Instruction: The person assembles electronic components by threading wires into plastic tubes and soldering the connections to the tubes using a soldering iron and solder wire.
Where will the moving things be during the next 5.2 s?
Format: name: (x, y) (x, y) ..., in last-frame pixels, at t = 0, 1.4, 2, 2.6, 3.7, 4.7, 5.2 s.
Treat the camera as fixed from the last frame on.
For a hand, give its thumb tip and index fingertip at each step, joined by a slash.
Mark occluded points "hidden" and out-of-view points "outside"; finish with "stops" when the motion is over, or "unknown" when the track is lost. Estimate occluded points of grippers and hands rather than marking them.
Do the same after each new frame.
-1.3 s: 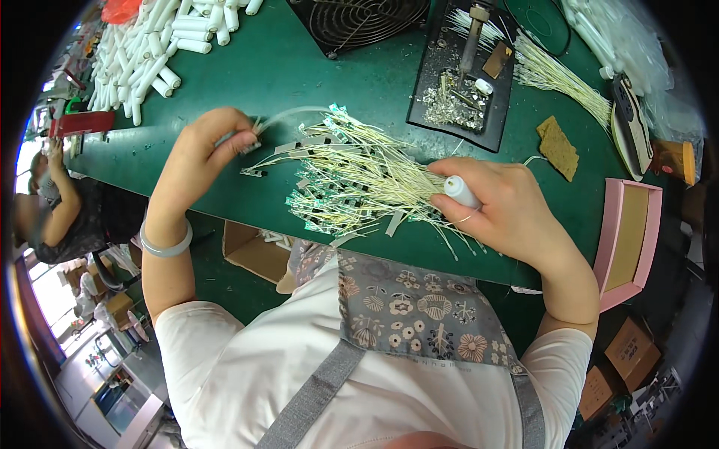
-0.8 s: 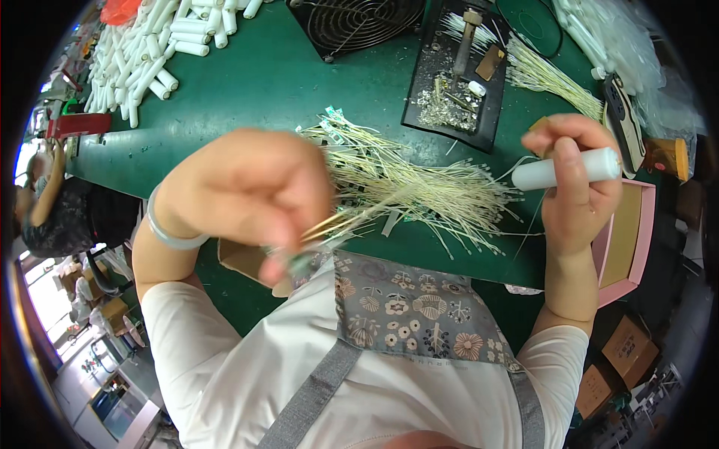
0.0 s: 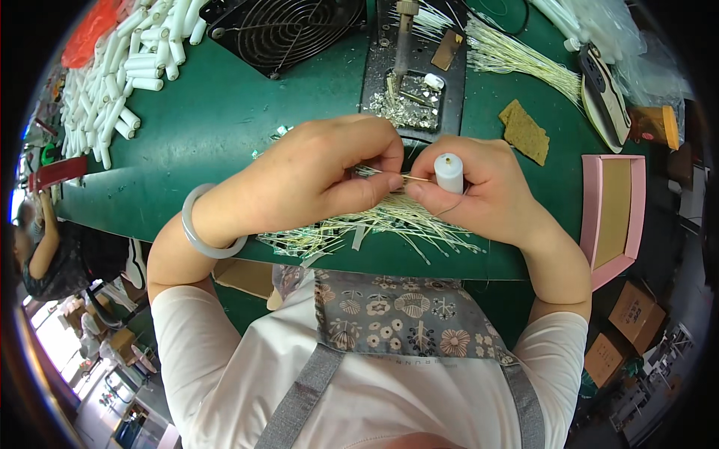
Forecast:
white plastic tube: (449, 174) (468, 174) (465, 176) (460, 181) (401, 176) (418, 182) (425, 184)
small circuit board with white wires: (395, 175) (416, 181) (416, 178) (416, 174) hidden hidden hidden
left hand: (384, 177)/(384, 168) (396, 223)/(399, 209) (411, 194)/(407, 177) (406, 188)/(402, 174) (378, 183)/(378, 177) (410, 170)/(402, 160) (407, 170)/(401, 163)
right hand: (410, 192)/(422, 177) (428, 185)/(433, 169) (433, 182)/(443, 180) (431, 184)/(432, 173) (394, 211)/(426, 193) unknown

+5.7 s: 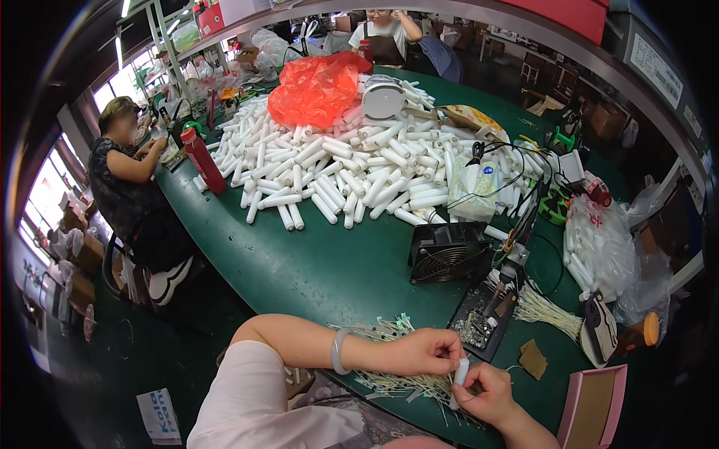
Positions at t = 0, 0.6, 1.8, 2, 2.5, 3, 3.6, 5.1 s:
white plastic tube: (460, 381) (458, 380) (462, 359) (459, 365) (462, 356) (464, 348) stops
thin solder wire: hidden hidden (474, 386) (471, 391) (496, 341) (486, 338) (485, 337) (485, 331)
left hand: (455, 368)/(451, 365) (452, 367)/(448, 364) (459, 333)/(457, 339) (461, 338)/(458, 344) (464, 328)/(460, 333) (463, 323)/(461, 328) stops
right hand: (450, 387)/(466, 382) (453, 390)/(469, 382) (456, 374)/(470, 368) (452, 381)/(466, 374) (502, 350)/(497, 350) (487, 342)/(489, 338) (486, 338)/(487, 336) (489, 334)/(488, 331)

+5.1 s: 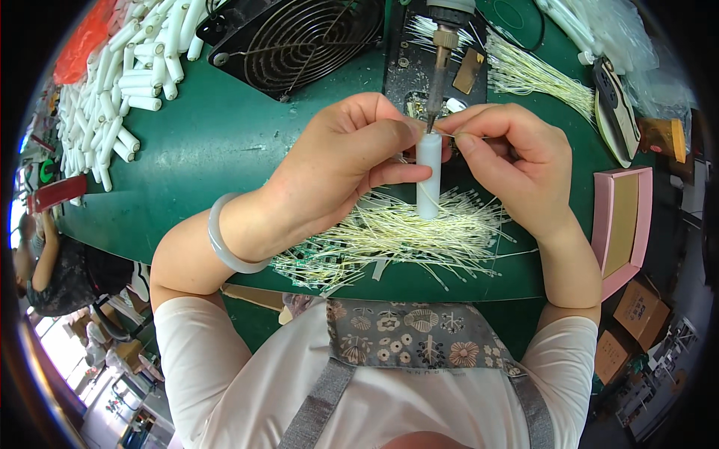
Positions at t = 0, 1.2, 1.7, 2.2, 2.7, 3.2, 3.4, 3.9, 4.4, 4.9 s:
white plastic tube: (428, 175) (415, 222) (410, 203) (437, 226) (449, 194) (435, 205) (431, 205) (420, 225) (425, 252) (432, 208)
small circuit board with white wires: hidden hidden hidden hidden (385, 201) (382, 233) (384, 231) (391, 243) (391, 261) (391, 225)
thin solder wire: (452, 135) hidden hidden hidden (486, 251) (477, 255) (473, 256) (465, 259) (466, 279) (471, 239)
left hand: (407, 126)/(408, 135) (303, 171)/(348, 157) unknown
right hand: (461, 139)/(458, 133) (436, 246)/(462, 248) (425, 235)/(461, 236) (449, 234)/(477, 250) (455, 225)/(488, 234) (465, 218)/(476, 223) (463, 215)/(473, 220) (436, 250)/(472, 242) (441, 278)/(486, 256) (438, 233)/(479, 221)

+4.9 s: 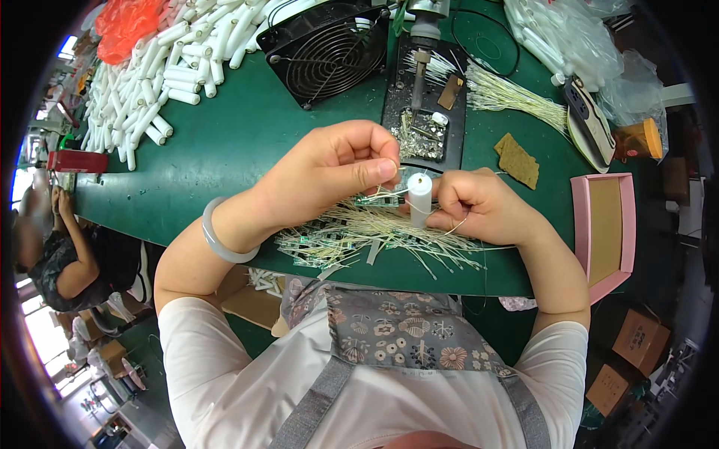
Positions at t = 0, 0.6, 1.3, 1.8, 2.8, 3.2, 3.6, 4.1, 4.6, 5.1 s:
white plastic tube: (420, 200) (416, 197) (416, 176) (418, 170) (417, 166) (416, 170) (415, 194) (431, 205) (208, 309) hidden
small circuit board with white wires: (384, 196) (384, 197) (382, 177) (385, 168) (384, 164) (384, 170) (376, 205) (388, 226) (187, 341) hidden
thin solder wire: (455, 227) (457, 224) (445, 155) (437, 144) (433, 138) (441, 140) (478, 202) (467, 246) (508, 237) (493, 230)
left hand: (392, 167)/(392, 163) (401, 165)/(400, 168) (401, 144)/(403, 149) (401, 140)/(405, 142) (403, 134)/(405, 138) (404, 141)/(405, 146) (394, 165)/(387, 172) (409, 174)/(397, 184) (159, 303)/(164, 291) outside
right hand: (425, 221)/(461, 210) (431, 227)/(463, 210) (448, 159)/(449, 148) (436, 148)/(440, 141) (434, 142)/(439, 138) (446, 144)/(453, 141) (446, 213)/(487, 193) (433, 237)/(486, 235) (475, 228)/(524, 231) (469, 219)/(511, 229)

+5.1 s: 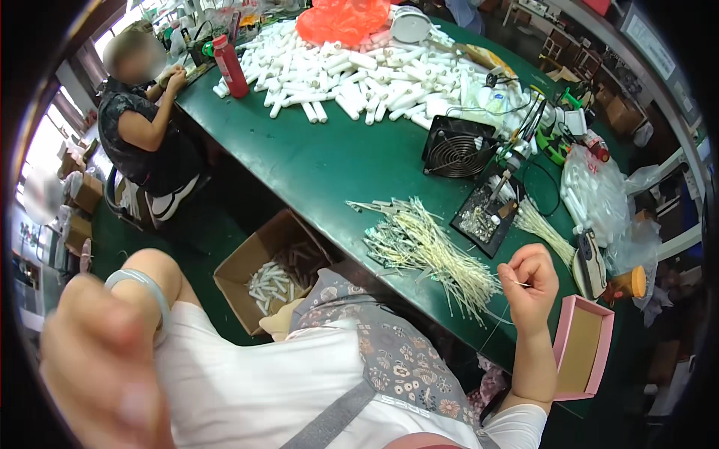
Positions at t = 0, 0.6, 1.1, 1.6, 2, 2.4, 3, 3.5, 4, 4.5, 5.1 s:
white plastic tube: hidden hidden hidden hidden (378, 106) (382, 115) (485, 219) (495, 255) (477, 268) (479, 259) (467, 270)
small circuit board with white wires: hidden hidden hidden hidden hidden hidden hidden hidden hidden (376, 175) (390, 161)
thin solder wire: (511, 282) (514, 281) (509, 282) (503, 274) (495, 287) (490, 282) (499, 307) (505, 326) hidden hidden hidden
right hand: (499, 271)/(522, 283) (498, 267)/(519, 279) (494, 269)/(515, 282) (493, 265)/(511, 275) (507, 269)/(494, 281) (498, 266)/(485, 281) (497, 262)/(485, 236) (489, 262)/(497, 261) (467, 274)/(475, 270) (468, 268)/(477, 265) (454, 276)/(460, 263)

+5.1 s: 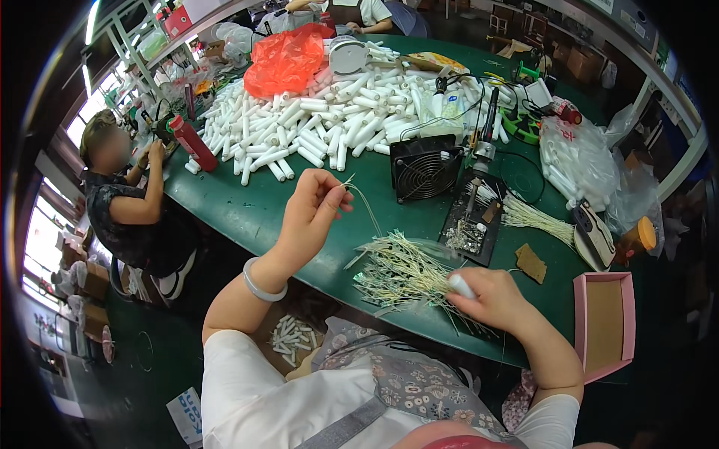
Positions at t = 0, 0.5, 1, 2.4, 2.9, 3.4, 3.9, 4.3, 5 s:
white plastic tube: (462, 286) (446, 294) (447, 303) (454, 290) (576, 295) (452, 298) (469, 292) (468, 296) (514, 298)
small circuit board with white wires: (362, 199) (395, 219) (386, 208) (316, 173) (343, 203) (343, 203) (327, 205) (328, 213) (399, 313)
bundle of wired circuit boards: (416, 278) (414, 273) (417, 282) (413, 269) (445, 287) (422, 270) (420, 274) (420, 273) (436, 271)
left hand: (338, 191)/(336, 187) (334, 211)/(340, 196) (351, 214)/(347, 212) (280, 172)/(283, 172) (403, 276)/(412, 268) (356, 235)/(351, 215) (320, 242)/(309, 237) (313, 245)/(305, 242) (372, 309)/(374, 303)
right hand: (450, 298)/(453, 282) (439, 304)/(437, 284) (439, 312)/(438, 296) (446, 302)/(451, 291) (534, 275)/(550, 281) (453, 310)/(454, 288) (462, 299)/(467, 281) (464, 304)/(467, 282) (483, 292)/(496, 279)

